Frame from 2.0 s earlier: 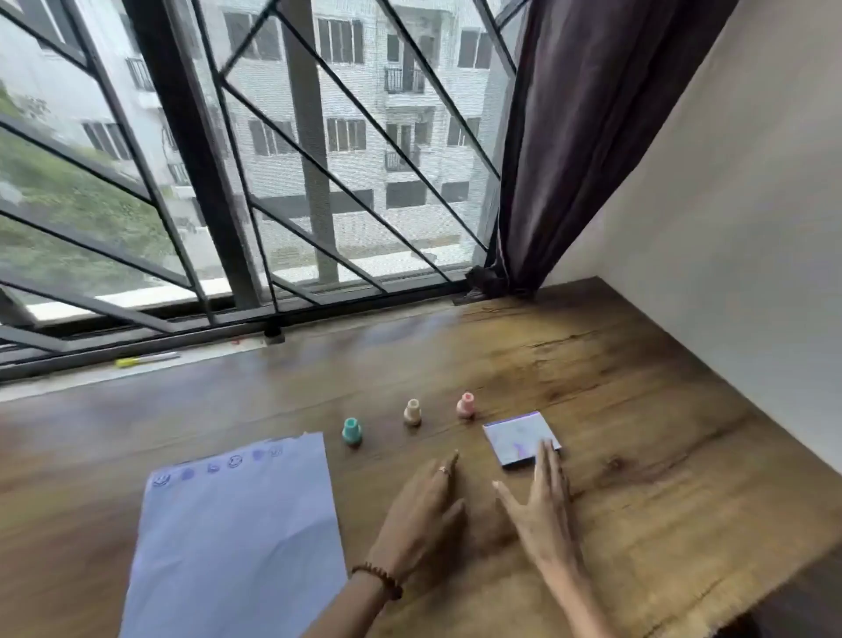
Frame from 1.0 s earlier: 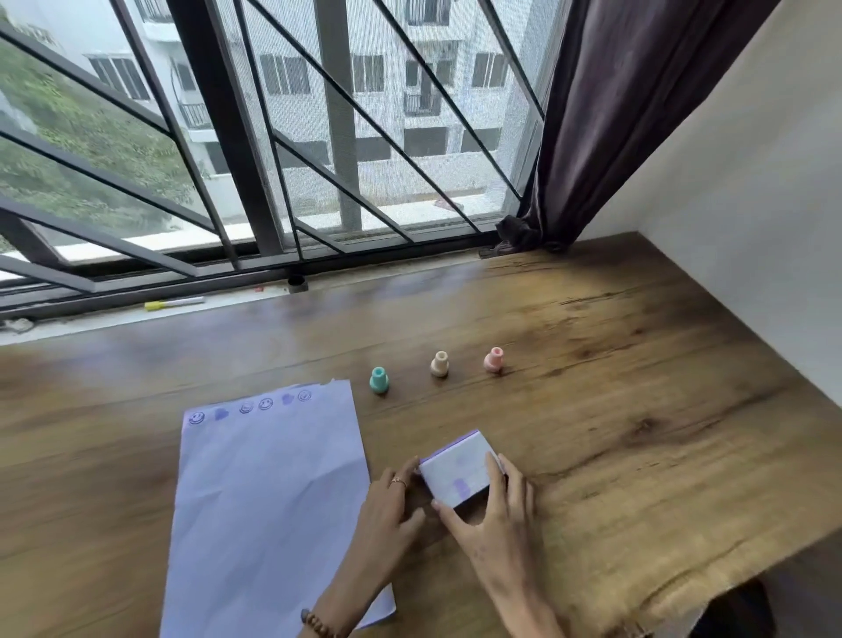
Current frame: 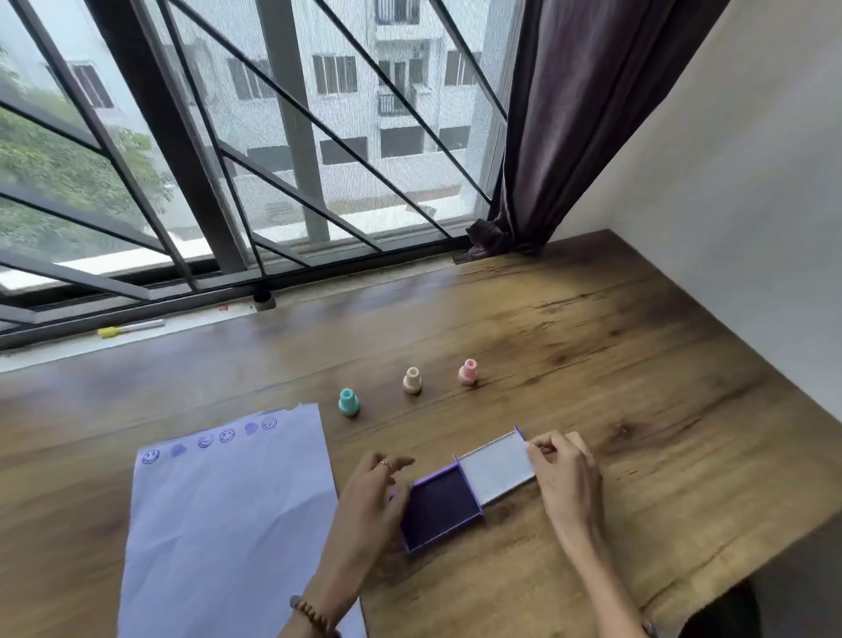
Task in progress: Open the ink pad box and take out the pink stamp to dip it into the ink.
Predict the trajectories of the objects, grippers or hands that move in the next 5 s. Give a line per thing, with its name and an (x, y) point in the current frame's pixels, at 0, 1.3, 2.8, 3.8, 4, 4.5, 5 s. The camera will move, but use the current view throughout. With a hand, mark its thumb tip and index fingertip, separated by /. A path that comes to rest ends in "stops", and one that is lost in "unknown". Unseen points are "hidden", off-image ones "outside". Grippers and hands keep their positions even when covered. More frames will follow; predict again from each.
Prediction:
pink stamp: (468, 372) (455, 458) (464, 508) (288, 455) (273, 419) stops
stamp cap with yellow smiley: hidden (425, 455) (374, 492) stops
left hand: (408, 473)/(417, 452) (434, 459)/(433, 466) (416, 539)/(393, 473) (214, 570)/(176, 484) (214, 567)/(168, 471) (210, 567)/(151, 481) (206, 572)/(170, 474)
right hand: (531, 448)/(531, 453) (468, 438)/(452, 469) (460, 491)/(457, 493) (293, 458)/(290, 475) (279, 425)/(272, 426) (281, 417)/(279, 418) (284, 414)/(287, 416)

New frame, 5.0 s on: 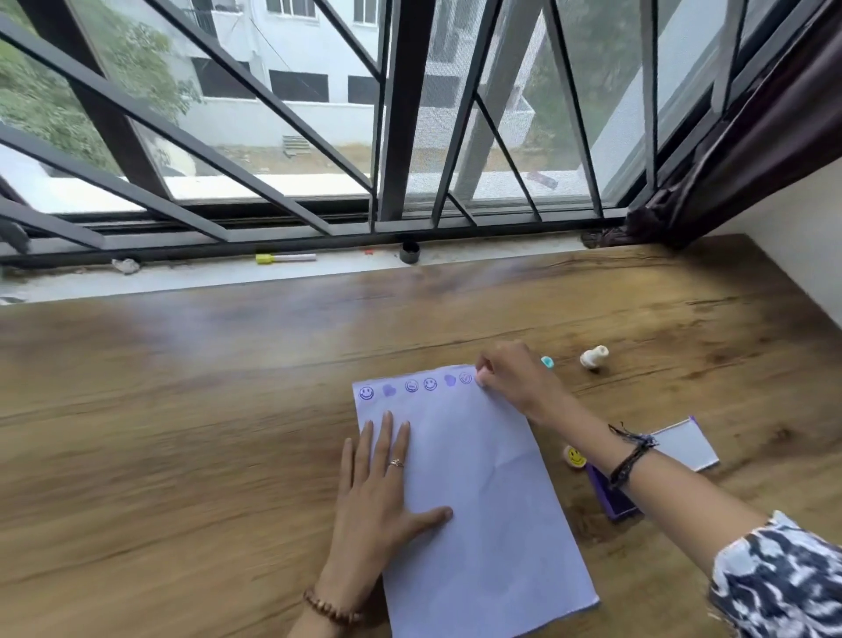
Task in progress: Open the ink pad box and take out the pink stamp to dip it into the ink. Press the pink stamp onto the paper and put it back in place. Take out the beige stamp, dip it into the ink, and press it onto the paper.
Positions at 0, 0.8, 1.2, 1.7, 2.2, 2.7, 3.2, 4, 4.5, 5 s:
pink stamp: (483, 376) (637, 441) (659, 472) (668, 458) (658, 424) (666, 360) (620, 327) (653, 363) stops
beige stamp: (593, 357) (593, 357) (593, 357) (593, 357) (593, 357) (593, 357) (593, 357) (593, 357) (597, 357) (670, 425)
stamp cap with yellow smiley: (574, 456) (574, 456) (601, 448) (623, 447) (621, 422) hidden hidden hidden hidden hidden
left hand: (454, 504)/(402, 412) (566, 461)/(576, 429) (617, 458)/(612, 451) (641, 459)/(643, 443) (625, 430)/(641, 423) (656, 383)/(666, 376) (646, 369)/(609, 330) (659, 389)/(662, 380) (609, 388)/(620, 377) (652, 439)/(651, 425)
right hand: (496, 371)/(489, 373) (621, 437)/(619, 431) (634, 470)/(641, 466) (641, 460)/(660, 452) (643, 448)/(644, 416) (658, 360)/(659, 359) (643, 344)/(634, 338) (647, 388)/(655, 366) (603, 372)/(594, 364) (649, 434)/(657, 427)

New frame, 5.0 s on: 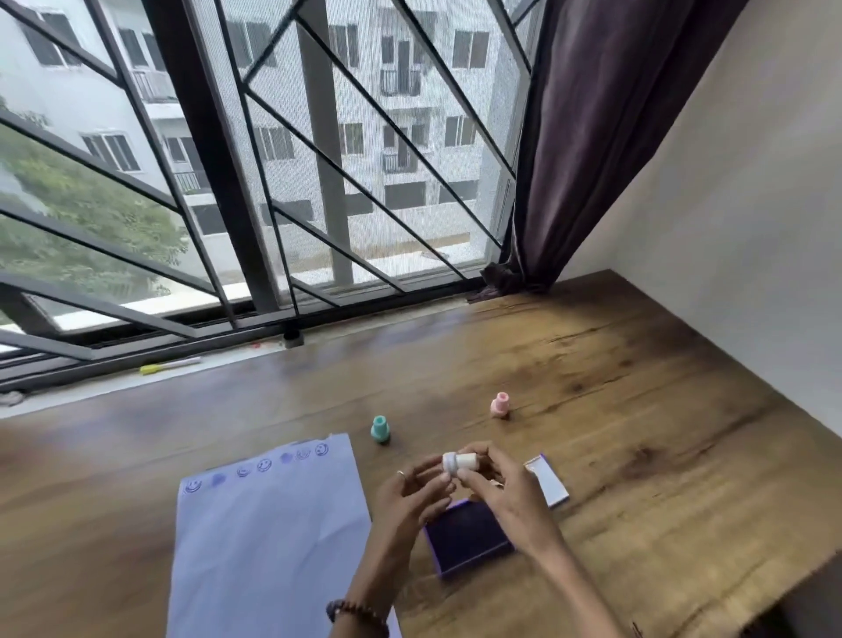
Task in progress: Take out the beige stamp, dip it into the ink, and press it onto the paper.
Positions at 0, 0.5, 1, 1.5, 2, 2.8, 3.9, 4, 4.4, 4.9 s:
beige stamp: (460, 462) (498, 498) (464, 548) (447, 551) (448, 545) (330, 443) (429, 455) (442, 465) (442, 474) (439, 447)
stamp cap with orange heart: (447, 463) (412, 505) (405, 515) (405, 515) (405, 515) (405, 515) (405, 515) (409, 515) (406, 475) (424, 450)
left hand: (453, 480)/(454, 465) (421, 506)/(417, 502) (454, 583)/(433, 498) (449, 577)/(434, 503) (448, 579)/(427, 490) (302, 567)/(269, 486) (394, 513)/(402, 478) (403, 509)/(415, 484) (412, 480)/(419, 474) (433, 450)/(435, 448)
right hand: (457, 475)/(457, 466) (506, 493)/(493, 503) (463, 541)/(457, 537) (447, 598)/(447, 580) (447, 541)/(447, 532) (333, 445)/(332, 438) (423, 457)/(420, 451) (437, 468)/(433, 462) (438, 490)/(435, 472) (438, 464)/(438, 445)

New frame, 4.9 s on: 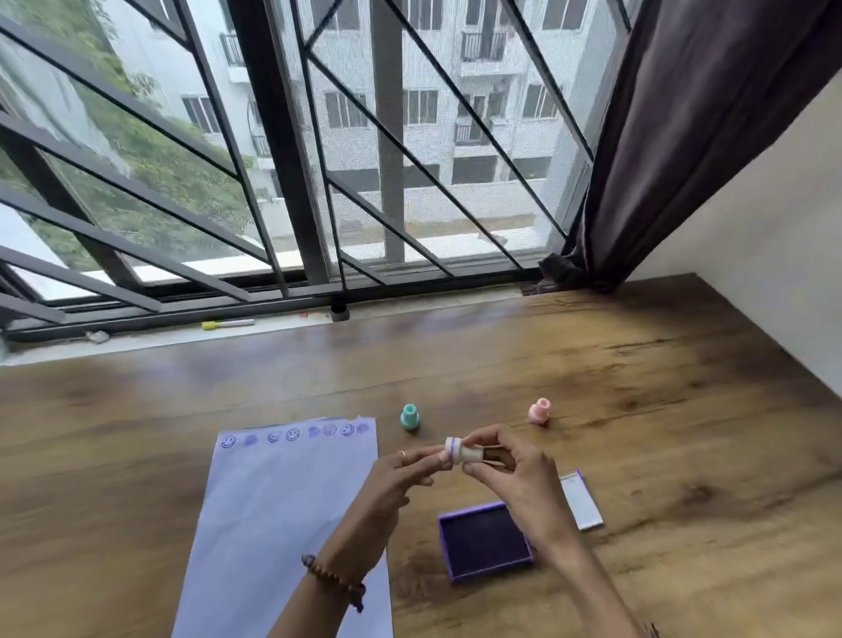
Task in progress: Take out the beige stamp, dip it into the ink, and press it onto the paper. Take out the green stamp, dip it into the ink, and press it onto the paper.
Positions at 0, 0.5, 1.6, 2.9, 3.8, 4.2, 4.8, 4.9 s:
beige stamp: (464, 451) (464, 438) (472, 417) stops
green stamp: (409, 417) (409, 417) (411, 417) (465, 557) (430, 512) (276, 507) (208, 478) (206, 479)
left hand: (457, 455)/(460, 451) (455, 443)/(465, 448) (400, 428)/(412, 418) (448, 567)/(445, 496) (305, 506)/(324, 467) (207, 540)/(204, 478) (205, 549)/(206, 488) (207, 549)/(208, 488)
right hand: (462, 469)/(463, 450) (461, 445)/(459, 424) (414, 432)/(416, 410) (456, 573)/(452, 552) (424, 523)/(427, 513) (269, 507)/(277, 502) (217, 477)/(218, 471) (221, 477)/(217, 472)

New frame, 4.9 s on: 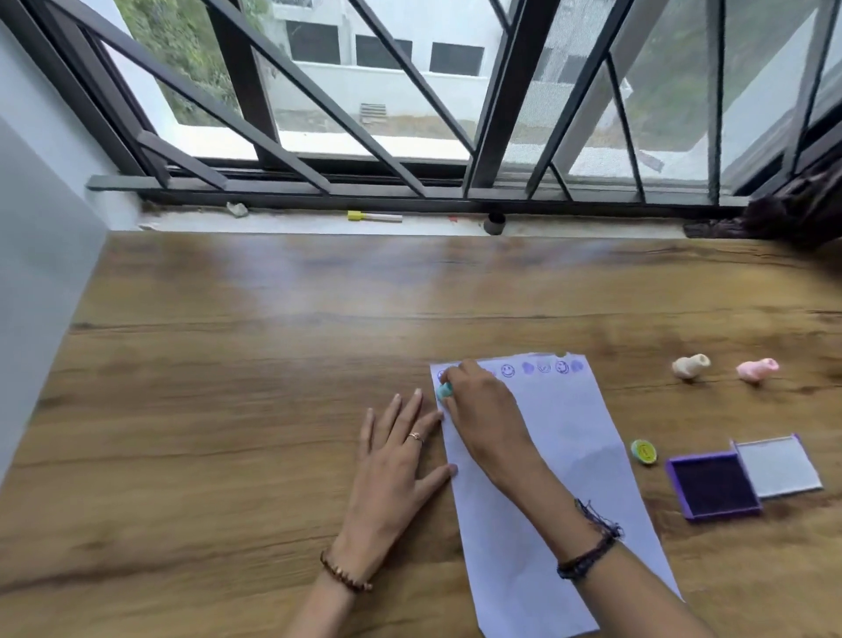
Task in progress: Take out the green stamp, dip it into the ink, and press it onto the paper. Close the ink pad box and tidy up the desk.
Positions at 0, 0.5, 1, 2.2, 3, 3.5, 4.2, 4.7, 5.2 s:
purple ink pad: (713, 485) (713, 485) (713, 485) (713, 485) (713, 485) (713, 485) (725, 491) (696, 492) (714, 488)
white ink pad lid: (779, 467) (779, 467) (779, 467) (779, 467) (779, 467) (783, 467) (804, 467) (733, 493) (729, 512)
green stamp: (445, 391) (449, 389) (689, 438) (738, 423) (637, 365) stops
green stamp cap with yellow sticker: (643, 451) (643, 451) (643, 451) (693, 415) hidden hidden hidden hidden hidden
left hand: (454, 458)/(441, 399) (455, 459)/(442, 401) (548, 453)/(545, 414) (742, 432)/(732, 409) (634, 374)/(631, 362) (734, 520)/(683, 446) (737, 535)/(682, 451) (688, 509)/(679, 451) (675, 502)/(675, 453)
right hand: (455, 390)/(447, 385) (454, 388)/(451, 390) (689, 441)/(689, 435) (732, 425)/(722, 413) (634, 376)/(633, 357) (783, 470)/(784, 471) (834, 491)/outside (725, 524)/(735, 497) (697, 536)/(745, 503)

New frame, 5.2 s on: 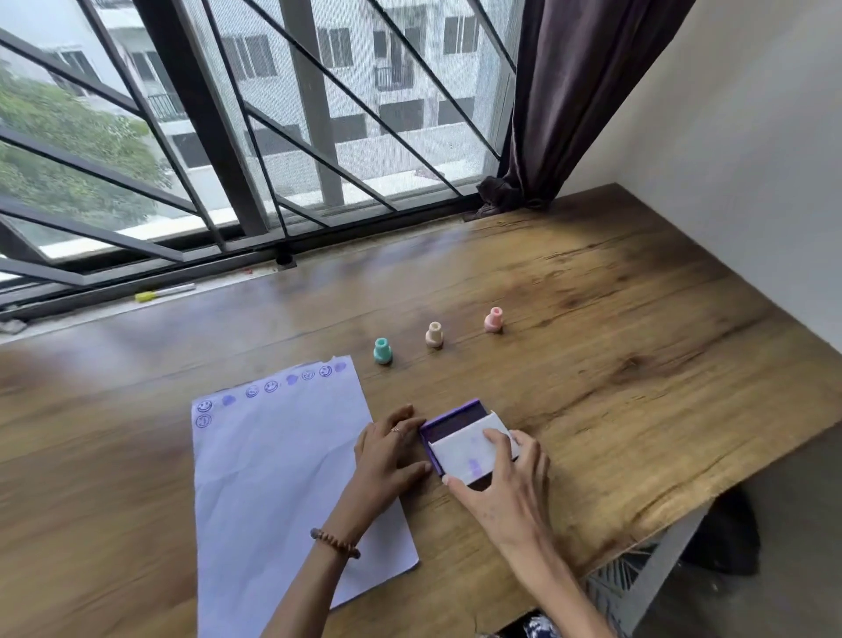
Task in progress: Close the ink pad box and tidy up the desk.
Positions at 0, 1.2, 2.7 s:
purple ink pad: (460, 434) (464, 431) (525, 370)
white ink pad lid: (474, 450) (470, 440) (523, 364)
left hand: (430, 459)/(425, 415) (431, 457)/(426, 412) (467, 430)/(479, 405)
right hand: (448, 483)/(486, 437) (443, 469)/(484, 424) (492, 423)/(505, 392)

